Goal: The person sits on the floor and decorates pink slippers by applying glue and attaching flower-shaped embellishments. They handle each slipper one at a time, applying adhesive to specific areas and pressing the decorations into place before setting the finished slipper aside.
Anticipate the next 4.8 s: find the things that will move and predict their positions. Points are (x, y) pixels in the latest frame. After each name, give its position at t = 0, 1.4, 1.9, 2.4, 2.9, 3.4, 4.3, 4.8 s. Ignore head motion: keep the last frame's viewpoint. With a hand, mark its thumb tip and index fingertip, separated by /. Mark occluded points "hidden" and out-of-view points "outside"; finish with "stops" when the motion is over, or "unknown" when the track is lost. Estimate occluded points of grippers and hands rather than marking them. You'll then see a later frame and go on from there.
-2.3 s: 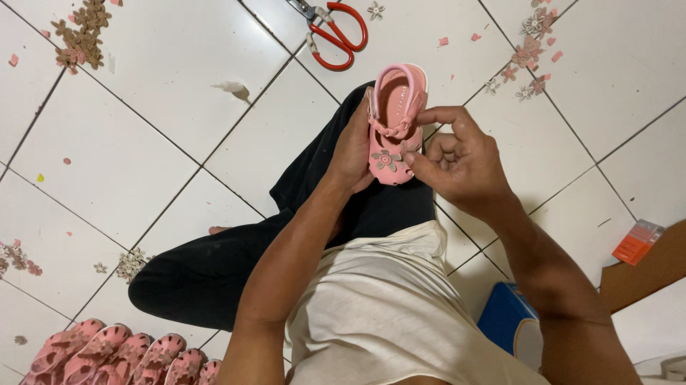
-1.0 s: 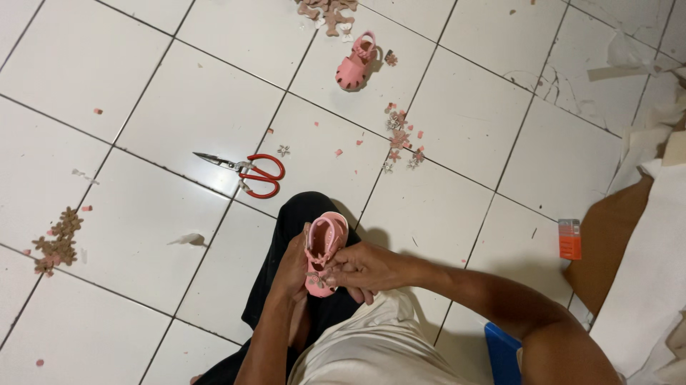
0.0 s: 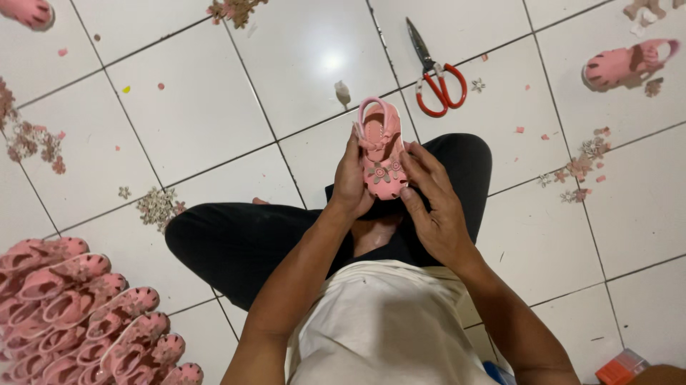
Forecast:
pink slipper with flower decorations: (382, 150) (271, 145) (262, 161) (275, 160) (280, 159) (281, 159) (270, 154) (258, 153)
small white glue bottle: (342, 92) (369, 155) (334, 183) (335, 181) (333, 179) (336, 176) (372, 108) (360, 81)
left hand: (352, 130)/(388, 126) (269, 169)/(250, 135) (262, 187)/(245, 142) (272, 187)/(256, 144) (276, 185)/(261, 145) (277, 185)/(261, 145) (265, 175)/(254, 146) (256, 173)/(243, 147)
right hand: (402, 192)/(403, 154) (376, 159)/(374, 142) (341, 179)/(340, 171) (345, 178)/(341, 169) (342, 179)/(341, 167) (342, 175)/(343, 166) (368, 112)/(374, 102) (351, 82)/(363, 75)

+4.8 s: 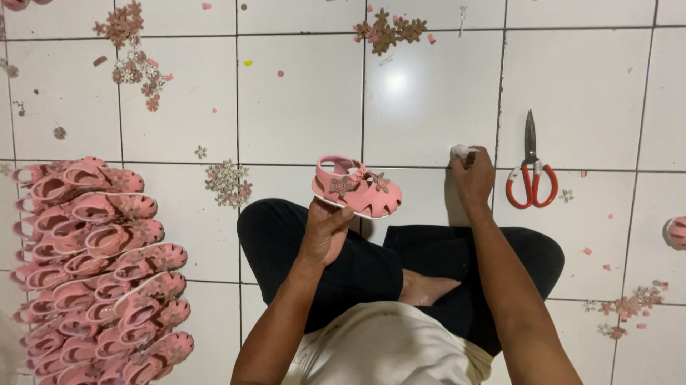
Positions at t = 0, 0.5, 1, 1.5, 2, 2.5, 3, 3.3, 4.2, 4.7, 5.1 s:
pink slipper with flower decorations: (357, 190) (347, 121) (332, 105) (346, 123) (365, 160) (361, 180) (364, 186) (371, 189) (386, 210) (395, 218) (378, 195)
pink-brown flower embellishment: hidden hidden (382, 39) (397, 86) (389, 181) (381, 191) (390, 193) (388, 208) hidden hidden (383, 209)
left hand: (351, 211)/(342, 176) (341, 141)/(334, 112) (325, 122)/(313, 96) (339, 142)/(333, 115) (362, 186)/(351, 153) (362, 210)/(350, 169) (368, 217)/(354, 173) (354, 207)/(362, 169) (366, 195)/(388, 185) (376, 203)/(399, 203) (347, 189)/(377, 172)
right hand: (453, 150)/(466, 148) (403, 129)/(412, 118) (381, 41)/(382, 35) (405, 86)/(402, 87) (406, 180)/(405, 177) (390, 193)/(393, 196) (392, 195)/(400, 202) (437, 195)/(436, 190) (377, 235)/(384, 240) (386, 237)/(393, 242) (429, 221)/(424, 203)

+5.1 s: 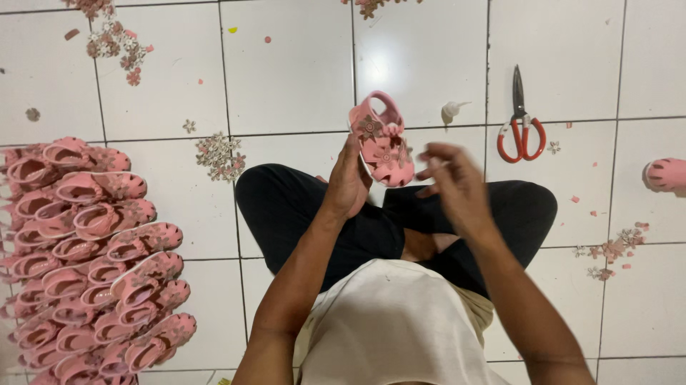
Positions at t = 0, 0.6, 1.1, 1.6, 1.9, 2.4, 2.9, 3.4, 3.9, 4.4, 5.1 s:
pink slipper with flower decorations: (382, 142) (386, 151) (380, 125) (392, 135) (390, 138) (392, 140) (392, 142) (389, 141) (388, 142) (364, 141) (464, 153)
small white glue bottle: (450, 110) (450, 110) (460, 120) (461, 176) (452, 177) (459, 181) (452, 180) (450, 182) (452, 179) (439, 116) (421, 105)
pink-brown flower embellishment: (387, 156) (404, 143) (395, 114) (410, 122) (409, 126) (411, 128) (410, 130) (408, 129) (405, 130) hidden hidden
left hand: (352, 136)/(378, 121) (376, 175)/(368, 138) (378, 149)/(361, 120) (391, 163)/(371, 124) (389, 167)/(371, 127) (390, 168)/(373, 131) (389, 168)/(373, 135) (386, 169)/(371, 134) (383, 168)/(369, 140) (361, 162)/(348, 140) (449, 175)/(448, 148)
right hand: (434, 160)/(428, 145) (450, 143)/(442, 145) (451, 117)/(462, 118) (459, 180)/(469, 168) (450, 182)/(460, 168) (454, 184)/(464, 172) (450, 183)/(459, 171) (447, 184)/(457, 170) (451, 184)/(461, 171) (434, 116)/(443, 113) (532, 201)/(539, 197)

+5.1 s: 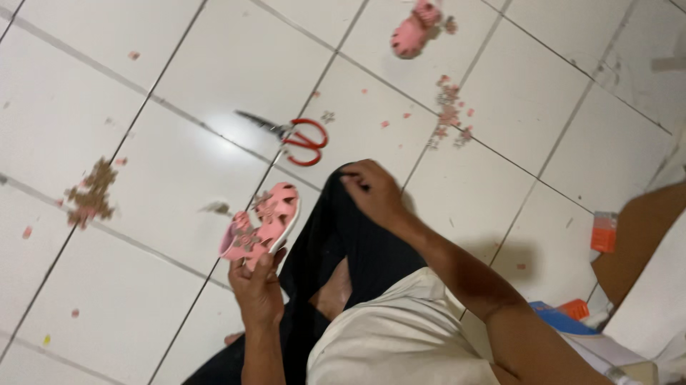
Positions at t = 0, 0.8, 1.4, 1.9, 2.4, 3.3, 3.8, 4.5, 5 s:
pink slipper with flower decorations: (260, 225) (403, 159) (390, 160) (374, 163) (355, 183) (357, 205) (347, 235) (327, 267) (336, 263)
pink-brown flower embellishment: hidden (417, 152) (405, 151) (386, 152) (370, 169) (374, 188) (376, 228) hidden hidden
pink flower embellishment: hidden (455, 95) (452, 94) (436, 128) (366, 190) (369, 209) (359, 244) hidden hidden
left hand: (266, 256)/(250, 233) (401, 181)/(390, 159) (389, 180)/(380, 163) (374, 187)/(360, 166) (362, 213)/(334, 179) (368, 234)/(337, 205) (329, 262)/(323, 219) (304, 257)/(310, 254) (311, 252)/(320, 251)
right hand: (347, 179)/(346, 171) (459, 103)/(463, 96) (455, 94)/(454, 92) (445, 131)/(442, 130) (374, 191)/(376, 190) (373, 207)/(380, 213) (387, 212)/(380, 196) (333, 285)/(327, 277) (344, 274)/(343, 273)

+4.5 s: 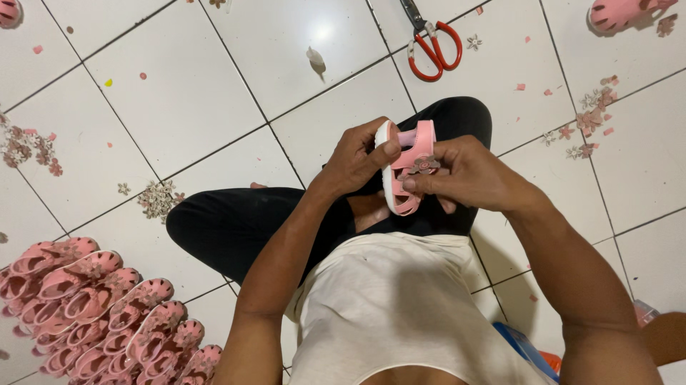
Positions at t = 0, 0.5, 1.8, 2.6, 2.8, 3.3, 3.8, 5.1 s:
pink slipper with flower decorations: (407, 167) (412, 172) (358, 139) (329, 116) (300, 122) (185, 200) (190, 321) hidden
pink flower embellishment: hidden hidden (365, 161) (338, 126) (311, 133) hidden hidden hidden
left hand: (397, 141)/(391, 150) (402, 143)/(399, 153) (329, 112)/(348, 125) (301, 109)/(320, 107) (266, 121)/(292, 115) (172, 224)/(165, 211) (179, 327)/(170, 322) (129, 273)/(123, 267)
right hand: (407, 184)/(401, 175) (414, 185)/(410, 185) (382, 140)/(383, 119) (348, 125)/(346, 119) (328, 135)/(326, 130) (321, 148)/(321, 140) (320, 158)/(323, 149) (361, 133)/(364, 128)

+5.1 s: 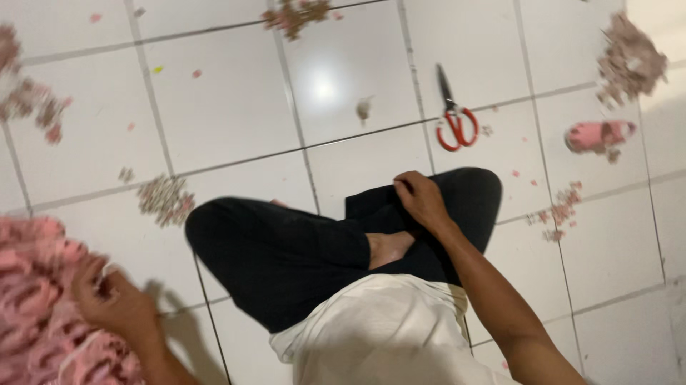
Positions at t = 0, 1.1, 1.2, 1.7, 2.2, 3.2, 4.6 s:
small white glue bottle: (363, 108) (363, 108) (363, 108) (363, 108) (363, 108) (363, 108) (417, 153)
plain pink slipper: (599, 136) (599, 136) (599, 136) (598, 138) (529, 155) (414, 199) (332, 142)
left hand: (108, 273)/(104, 263) (451, 183)/(453, 172) (490, 199)/(494, 187) (503, 219)/(504, 203) (506, 141)/(505, 147) (381, 175)/(413, 178) (301, 128)/(345, 122)
right hand: (396, 182)/(398, 179) (514, 185)/(516, 183) (540, 185)/(543, 183) (597, 144)/(606, 138) (539, 174)/(557, 156) (436, 206)/(450, 180) (418, 159)/(412, 145)

